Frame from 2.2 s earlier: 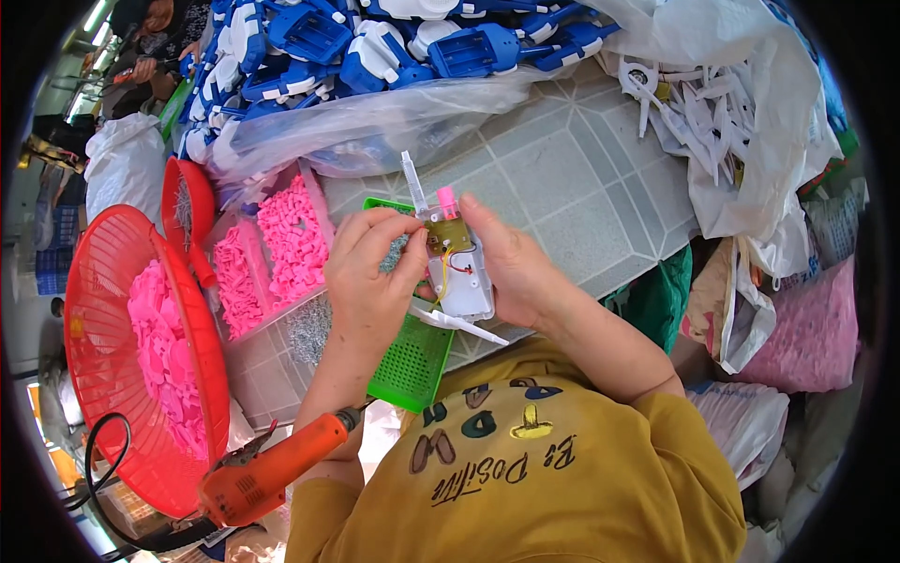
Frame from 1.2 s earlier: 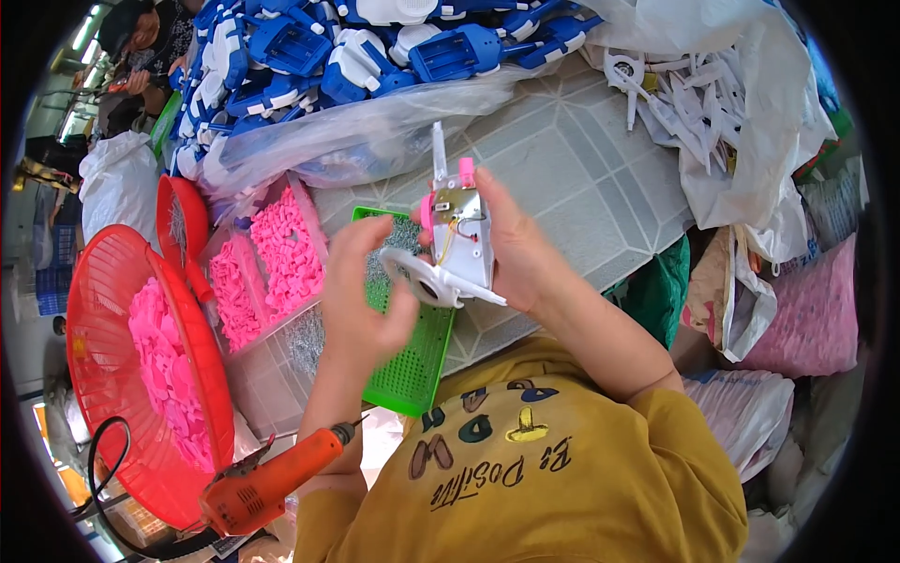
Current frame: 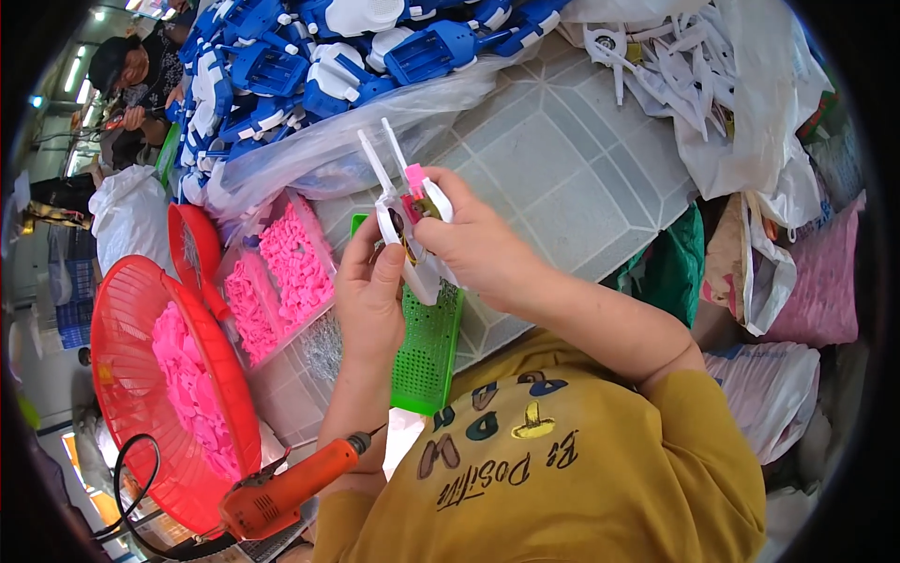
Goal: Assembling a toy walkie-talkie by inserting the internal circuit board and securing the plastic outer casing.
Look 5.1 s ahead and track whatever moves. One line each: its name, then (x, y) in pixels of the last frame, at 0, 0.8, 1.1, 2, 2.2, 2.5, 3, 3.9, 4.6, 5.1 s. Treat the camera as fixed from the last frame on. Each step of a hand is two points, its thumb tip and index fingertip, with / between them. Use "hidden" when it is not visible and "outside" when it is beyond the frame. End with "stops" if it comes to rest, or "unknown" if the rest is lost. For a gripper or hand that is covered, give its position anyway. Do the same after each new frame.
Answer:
white toy walkie-talkie: (419, 232) (416, 232) (429, 228) (465, 226) (470, 225) (476, 225) (423, 263) (417, 339) (404, 302) (409, 307)
left hand: (390, 245)/(381, 209) (394, 251)/(393, 220) (425, 261)/(404, 215) (462, 291)/(434, 260) (471, 291)/(445, 260) (477, 292)/(458, 265) (375, 253)/(368, 226) (358, 292)/(356, 260) (359, 301)/(354, 277) (351, 287)/(359, 272)
right hand: (414, 223)/(405, 186) (407, 223)/(412, 192) (417, 233)/(419, 206) (489, 158)/(452, 158) (490, 158)/(460, 156) (478, 167)/(459, 156) (405, 293)/(407, 264) (408, 348)/(388, 328) (395, 315)/(389, 285) (394, 330)/(390, 296)

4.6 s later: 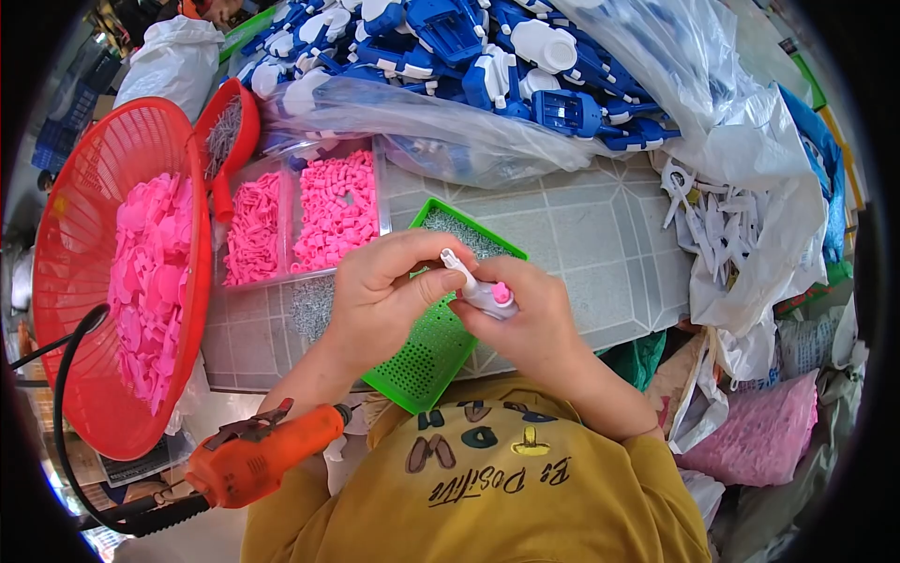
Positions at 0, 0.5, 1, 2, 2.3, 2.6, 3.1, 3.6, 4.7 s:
white toy walkie-talkie: (485, 296) (477, 303) (448, 317) (452, 323) (458, 318) (455, 320) (455, 323) (456, 325) (503, 252)
small pink antenna cap: hidden hidden hidden hidden hidden (412, 221) (410, 230) (412, 243) (552, 148)
left hand: (452, 276)/(461, 253) (442, 260)/(452, 251) (410, 221)/(417, 220) (341, 188)/(337, 188) (364, 181)/(366, 170) (400, 221)/(407, 209) (398, 225)/(404, 220) (398, 239)/(405, 233) (309, 233)/(301, 208)
right hand: (459, 304)/(468, 276) (445, 318)/(452, 285) (413, 283)/(411, 284) (414, 248)/(404, 251) (419, 244)/(407, 248) (417, 243)/(405, 246) (415, 250)/(425, 242) (411, 256)/(441, 245) (528, 225)/(505, 200)

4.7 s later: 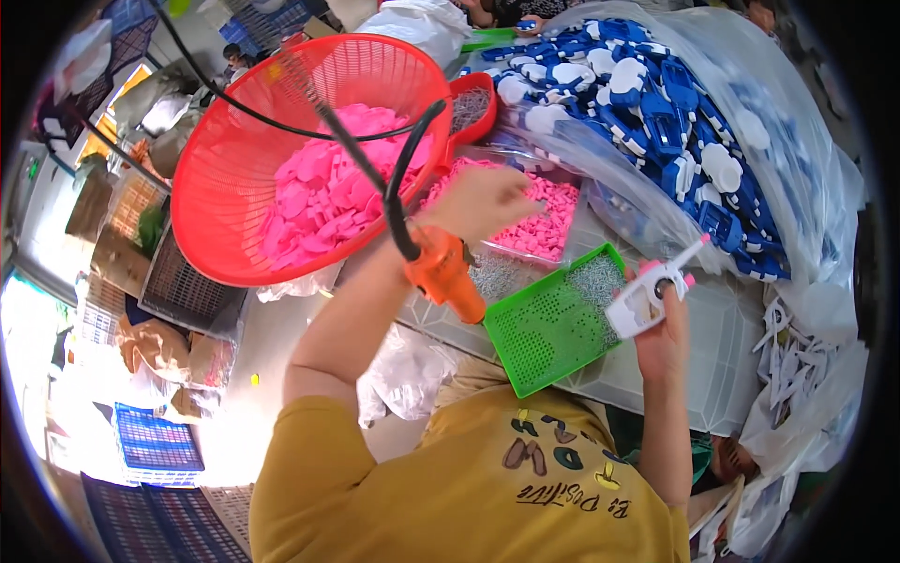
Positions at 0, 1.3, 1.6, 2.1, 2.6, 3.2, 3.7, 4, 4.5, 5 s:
white toy walkie-talkie: (644, 300) (646, 296) (639, 297) (654, 281) (668, 293) (649, 284) (651, 299) (604, 319) (589, 337) (586, 337)
small pink antenna cap: (705, 239) (691, 233) (677, 235) (710, 225) (739, 271) (620, 220) (664, 224) (633, 242) (615, 260) (609, 260)
pink plastic faceplate: hidden (620, 297) (623, 304) (644, 277) (661, 284) (660, 289) (667, 307) hidden hidden hidden
orange electric screwdriver: (444, 273) (444, 273) (444, 273) (444, 273) (444, 273) (444, 273) (444, 273) (445, 262) (506, 260) (514, 265)
left hand: (531, 210)/(528, 193) (601, 295)/(616, 251) (602, 304)/(620, 266) (623, 325)/(642, 258) (635, 316)/(652, 271) (618, 294)/(632, 260) (381, 243)/(450, 202) (448, 287)/(455, 224) (548, 301)/(547, 269) (551, 302)/(553, 275)
right hand: (670, 286)/(661, 264) (696, 292)/(657, 258) (634, 299)/(653, 264) (678, 272)/(671, 249) (682, 303)/(677, 264) (640, 298)/(677, 261) (637, 306)/(657, 283) (613, 302)/(610, 299) (595, 317)/(594, 310) (589, 320)/(588, 309)

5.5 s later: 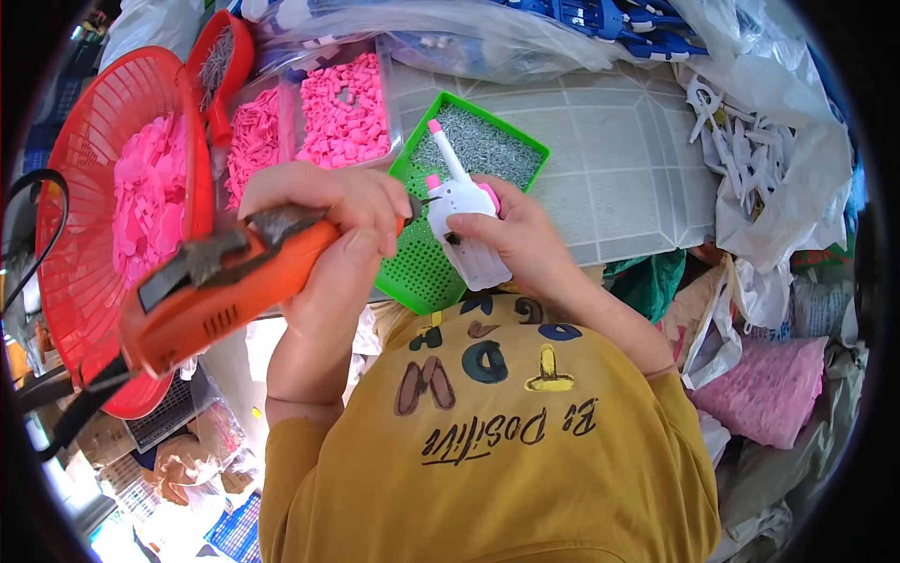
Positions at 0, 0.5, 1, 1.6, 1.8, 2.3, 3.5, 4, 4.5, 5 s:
white toy walkie-talkie: (467, 231) (469, 232) (474, 234) (495, 184) stops
small pink antenna cap: (433, 127) (434, 128) (436, 128) (512, 77) (513, 83) (512, 80) (507, 83) (508, 83) (510, 81) (515, 80)
orange electric screwdriver: (239, 281) (266, 256) (306, 235) (323, 203) (324, 197) (321, 214) (330, 239) (336, 259) (345, 265) (339, 274)
left hand: (369, 239)/(314, 188) (393, 214)/(344, 167) (433, 219)/(410, 178) (401, 189)/(385, 152) (402, 187)/(387, 153) (403, 195)/(382, 163) (410, 229)/(392, 165) (446, 231)/(418, 189) (453, 229)/(428, 188) (459, 242)/(429, 198)
right hand: (452, 217)/(449, 188) (453, 216)/(449, 191) (453, 220)/(449, 196) (495, 160)/(492, 139) (493, 161)/(490, 139) (497, 151)/(485, 138) (492, 153)/(484, 141) (490, 156)/(484, 142) (479, 192)/(488, 141) (479, 194)/(493, 140)

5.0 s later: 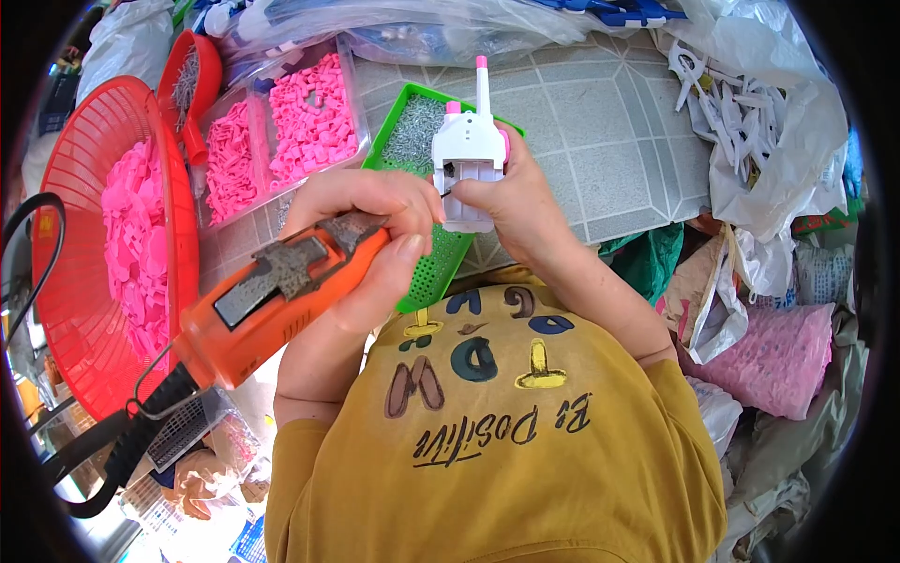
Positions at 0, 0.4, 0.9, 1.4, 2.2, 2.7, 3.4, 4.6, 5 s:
white toy walkie-talkie: (470, 169) (466, 171) (466, 171) (466, 171) (467, 170) (464, 169) (465, 168) (446, 155) (446, 158)
small pink antenna cap: (481, 62) (477, 63) (475, 62) (474, 61) (477, 63) (470, 61) (471, 59) (462, 49) (451, 51)
orange electric screwdriver: (284, 296) (274, 307) (281, 285) (277, 303) (286, 294) (288, 264) (257, 245) (257, 292) (263, 288)
left hand: (421, 242)/(380, 201) (417, 247)/(375, 208) (411, 227)/(376, 189) (414, 239)/(373, 200) (420, 234)/(380, 198) (424, 218)/(389, 171) (398, 203)/(360, 162) (368, 228)/(349, 218) (405, 236)/(373, 183)
right hand: (454, 184)/(465, 127) (454, 187)/(464, 127) (457, 189)/(463, 127) (452, 191)/(464, 124) (472, 182)/(464, 123) (461, 151)/(459, 123) (462, 145)/(462, 123) (460, 120)/(439, 109) (457, 123)/(434, 111)

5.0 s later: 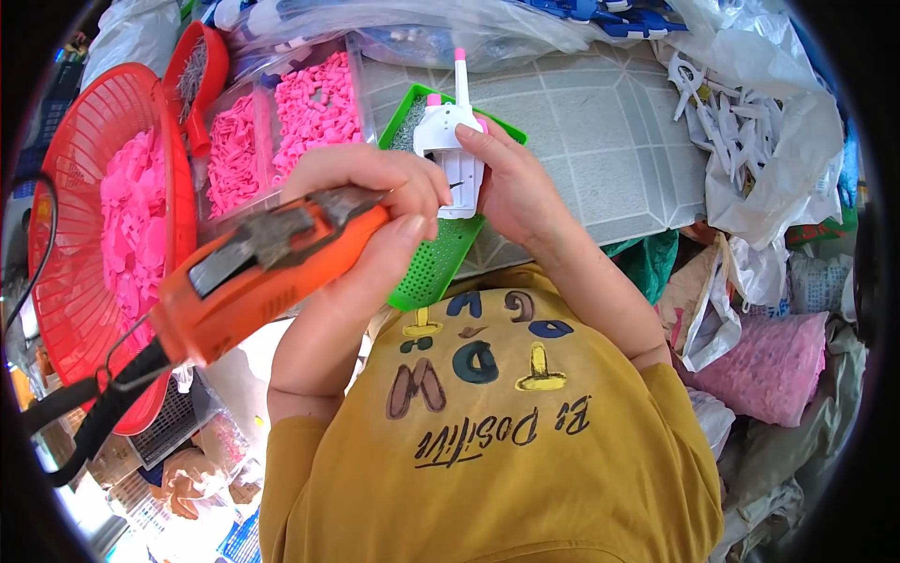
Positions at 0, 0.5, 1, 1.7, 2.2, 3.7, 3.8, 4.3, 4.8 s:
white toy walkie-talkie: (450, 158) (454, 150) (456, 156) (553, 159) (639, 312) hidden hidden hidden hidden
small pink antenna cap: (460, 53) (458, 57) (481, 46) (576, 72) (625, 259) hidden hidden hidden hidden
orange electric screwdriver: (274, 267) (327, 211) (262, 314) (207, 308) stops
green perforated screw tray: (432, 198) (432, 198) (432, 198) (432, 198) (432, 198) (417, 207) (415, 209) (439, 211) (450, 205)
left hand: (416, 224)/(388, 171) (460, 194)/(439, 159) (388, 327)/(400, 265) (352, 282)/(467, 293) (326, 165)/(330, 158) (340, 208)/(336, 198) (308, 211)/(305, 200) (309, 240)/(306, 218) (313, 216)/(311, 192)
right hand: (463, 123)/(440, 112) (461, 129)/(443, 116) (489, 110)/(445, 98) (587, 168)/(559, 118) (641, 291)/(631, 290) (589, 161)/(589, 146) (546, 165)/(547, 146) (531, 151)/(527, 136) (548, 151)/(549, 138)

